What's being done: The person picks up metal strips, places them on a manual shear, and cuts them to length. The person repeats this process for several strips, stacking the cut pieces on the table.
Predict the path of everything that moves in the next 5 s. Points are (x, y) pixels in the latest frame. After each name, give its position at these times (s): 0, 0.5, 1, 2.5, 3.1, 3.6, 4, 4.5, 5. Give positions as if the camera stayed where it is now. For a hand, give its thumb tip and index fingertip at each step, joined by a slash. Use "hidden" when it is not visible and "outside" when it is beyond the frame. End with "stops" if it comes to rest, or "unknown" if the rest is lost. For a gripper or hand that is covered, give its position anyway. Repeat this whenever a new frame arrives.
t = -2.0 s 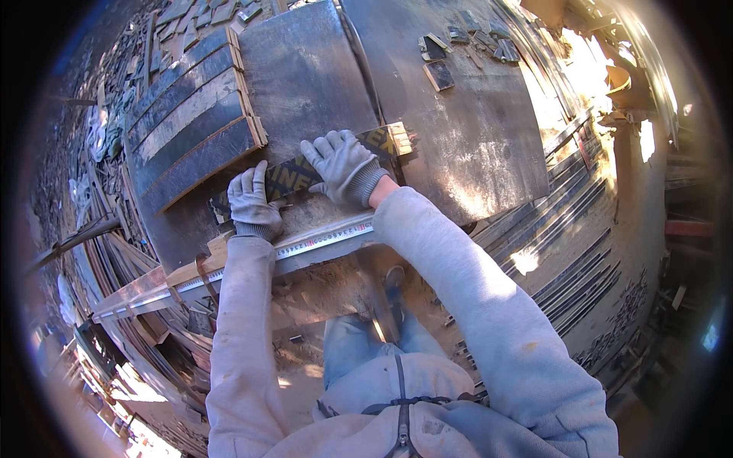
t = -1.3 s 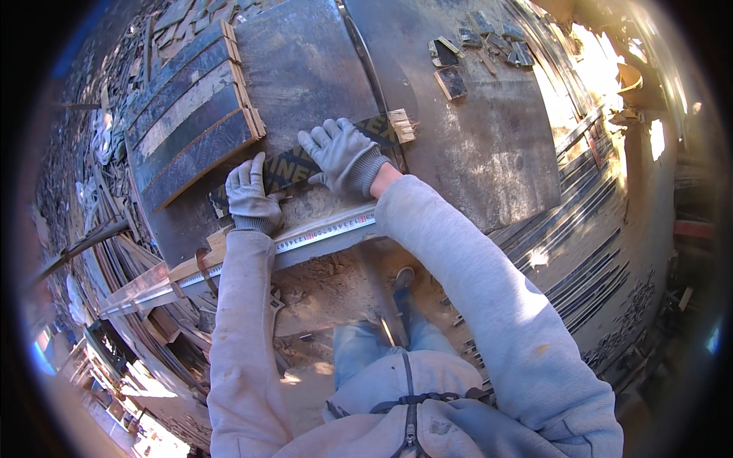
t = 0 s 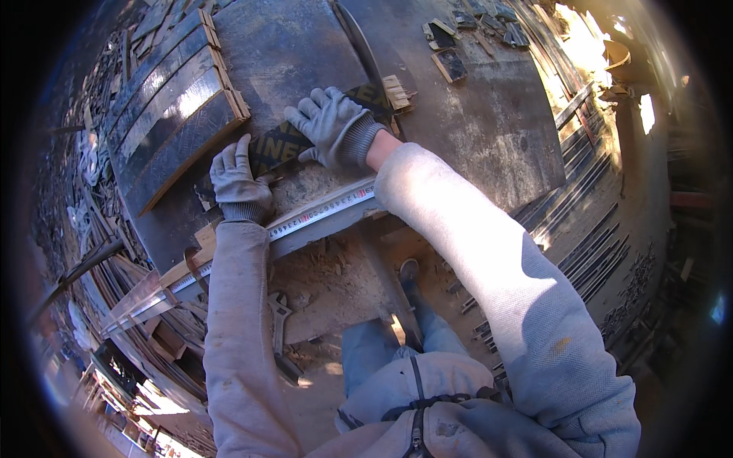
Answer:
black plywood strip with yellow lettering: (286, 141) (293, 144) (286, 148) (368, 183) (333, 224) (329, 220) (322, 206) (320, 193) (310, 187)
sliding metal saw table with ruler fence: (266, 111) (266, 113) (252, 106) (259, 140) (259, 140) (259, 140) (262, 138) (262, 128) (259, 125)
left hand: (265, 173)/(244, 134) (271, 178)/(248, 136) (272, 180)/(249, 120) (370, 173)/(372, 148) (315, 236)/(293, 208) (298, 238)/(286, 214) (288, 222)/(280, 203) (278, 203)/(273, 193) (273, 195)/(268, 187)
right hand: (301, 152)/(292, 109) (306, 159)/(297, 111) (336, 161)/(327, 116) (443, 122)/(433, 114) (419, 169)/(432, 135) (429, 163)/(445, 161) (363, 250)/(347, 203) (339, 217)/(334, 188) (334, 209)/(330, 178)

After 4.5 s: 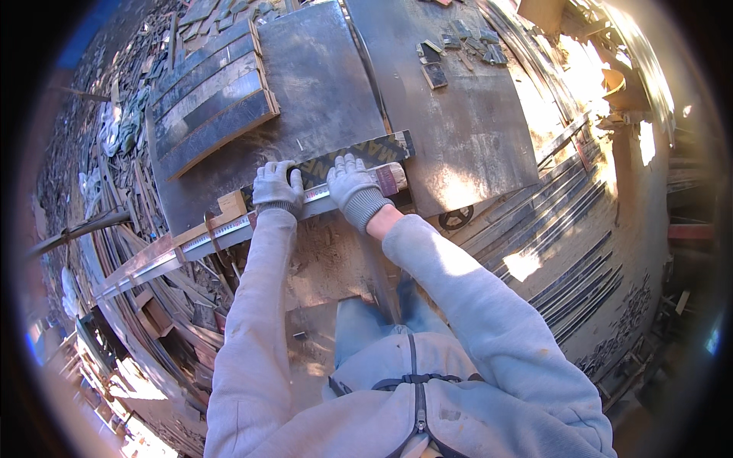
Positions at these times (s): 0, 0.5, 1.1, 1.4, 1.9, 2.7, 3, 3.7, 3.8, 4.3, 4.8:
black plywood strip with yellow lettering: (324, 167) (319, 166) (319, 168) (325, 165) (328, 137) (188, 98) (169, 132) (206, 139) (209, 132) (220, 134) (220, 130)
sliding metal saw table with ruler fence: (290, 118) (288, 115) (290, 118) (290, 119) (292, 106) (236, 58) (236, 58) (282, 92) (297, 100) (294, 111) (289, 129)
left hand: (294, 170)/(291, 164) (292, 164)/(288, 159) (293, 168)/(288, 162) (293, 178)/(288, 170) (307, 178)/(291, 149) (236, 147)/(200, 122) (204, 155)/(208, 124) (221, 163)/(217, 132) (216, 157)/(216, 128) (224, 160)/(226, 124) (214, 157)/(209, 116)
right hand: (335, 185)/(334, 166) (332, 180)/(332, 158) (331, 183)/(332, 163) (348, 176)/(362, 151) (368, 139)/(375, 128) (230, 110)/(239, 51) (134, 128)/(144, 58) (327, 126)/(339, 115) (334, 141)/(345, 131) (342, 154)/(356, 146) (348, 181)/(360, 177)

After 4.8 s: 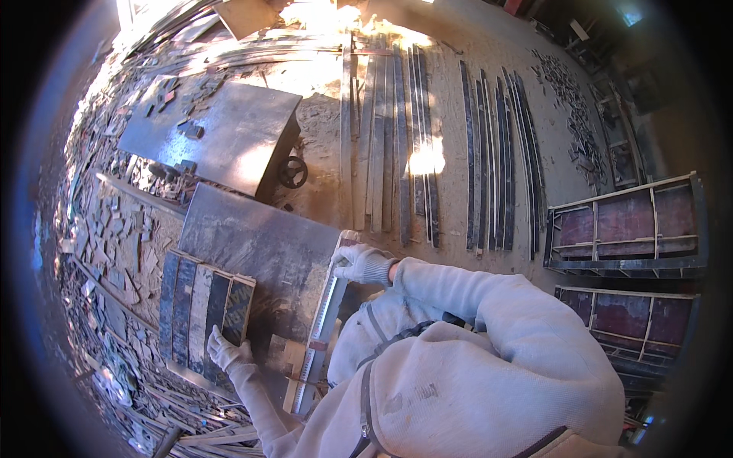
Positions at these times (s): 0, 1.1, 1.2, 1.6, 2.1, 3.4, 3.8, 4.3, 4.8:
worn grey plywood strip: hidden hidden hidden hidden (353, 119) (366, 153) (315, 236) (288, 218) (272, 229)
left hand: (244, 342)/(212, 326) (379, 254)/(382, 241) (357, 210)/(358, 189) (284, 126)/(281, 100) (287, 131)/(282, 115) (373, 154)/(354, 121) (317, 245)/(298, 224) (297, 248)/(260, 240) (280, 218)/(273, 217)
right hand: (337, 271)/(337, 261) (487, 271)/(487, 275) (481, 253)/(481, 257) (405, 158)/(406, 159) (358, 134)/(363, 123) (389, 139)/(377, 151) (376, 155)/(362, 143) (253, 136)/(239, 115) (354, 209)/(315, 181)

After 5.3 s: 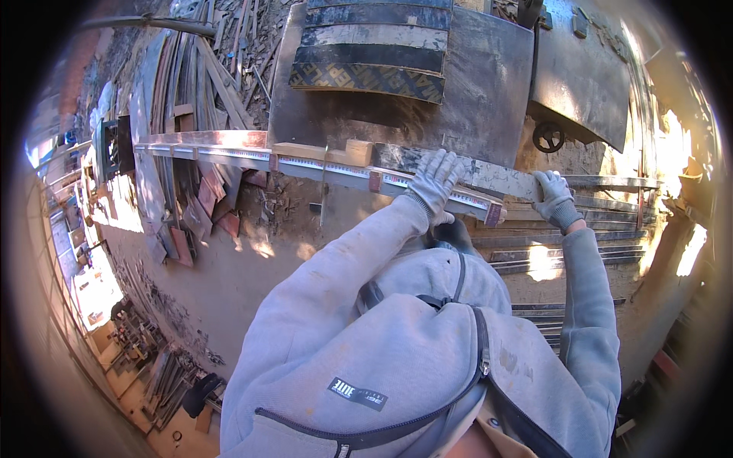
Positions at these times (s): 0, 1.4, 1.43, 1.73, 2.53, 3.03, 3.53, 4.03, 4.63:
worn grey plywood strip: (467, 173) (466, 124) (466, 122) (451, 124) (443, 154) stops
short grey plywood offcut: hidden hidden hidden (552, 183) (533, 169) (512, 147) (498, 141) stops
sliding metal saw table with ruler fence: (444, 117) (449, 89) (448, 87) (451, 89) (443, 95) (443, 95) (443, 93) stops
left hand: (453, 219)/(460, 165) (443, 184)/(459, 138) (443, 182)/(459, 136) (442, 179)/(459, 134) (440, 195)/(453, 145) (443, 198)/(452, 146) (442, 191)/(456, 146) (443, 185)/(458, 143) (447, 180)/(456, 148)
right hand: (535, 204)/(535, 174) (551, 188)/(558, 166) (552, 186)/(558, 165) (552, 203)/(568, 187) (540, 184)/(547, 164) (527, 163)/(528, 149) (465, 131)/(468, 125) (468, 125)/(468, 117) (465, 143)/(470, 129)

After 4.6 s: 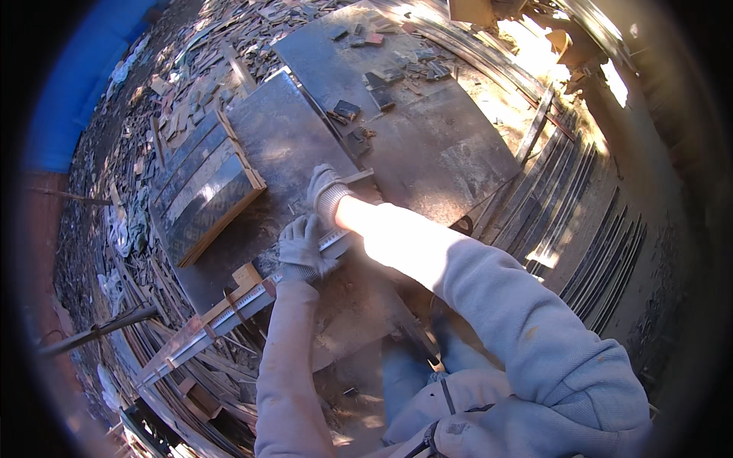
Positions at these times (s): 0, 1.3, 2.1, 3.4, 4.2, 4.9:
worn grey plywood strip: (315, 238) (324, 236) (205, 192) (226, 188) stops
sliding metal saw table with ruler fence: (277, 190) (288, 207) (284, 196) stops
bundle of long dark plywood strips: hidden (543, 208) (543, 208) (543, 208) (543, 208) (517, 236)
long dark chipped plywood strip: hidden (551, 212) (551, 212) (551, 212) (551, 212) (522, 238)
left hand: (335, 251)/(314, 221) (335, 281)/(318, 231) (233, 191)/(220, 162) (423, 309)/(424, 305) (457, 312)/(456, 302) (475, 303)/(470, 293)
right hand: (324, 212)/(320, 200) (632, 186)/(626, 185) (283, 134)/(287, 131) (473, 323)/(474, 327) (465, 316)/(488, 325) (481, 270)/(495, 279)

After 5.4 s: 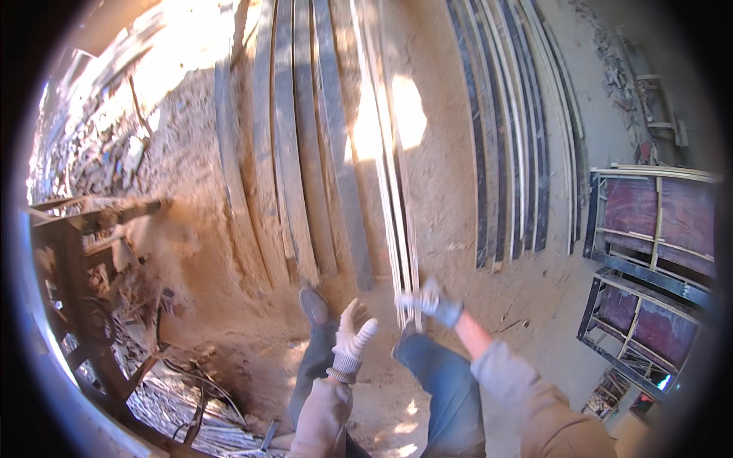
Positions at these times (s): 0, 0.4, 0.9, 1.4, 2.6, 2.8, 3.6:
bundle of long dark plywood strips: (384, 172) hidden hidden hidden hidden hidden outside
left hand: (379, 323)/(356, 297) (434, 338)/(436, 330) (405, 382)/(412, 357) (476, 383)/(479, 382) (503, 431)/(498, 418) (491, 446)/(499, 421) outside/(525, 439)
right hand: (399, 301)/(396, 287) (440, 394)/(436, 363) (506, 433)/(524, 410) (560, 446)/(522, 457) (524, 439)/(557, 390) (543, 457)/(544, 439) outside

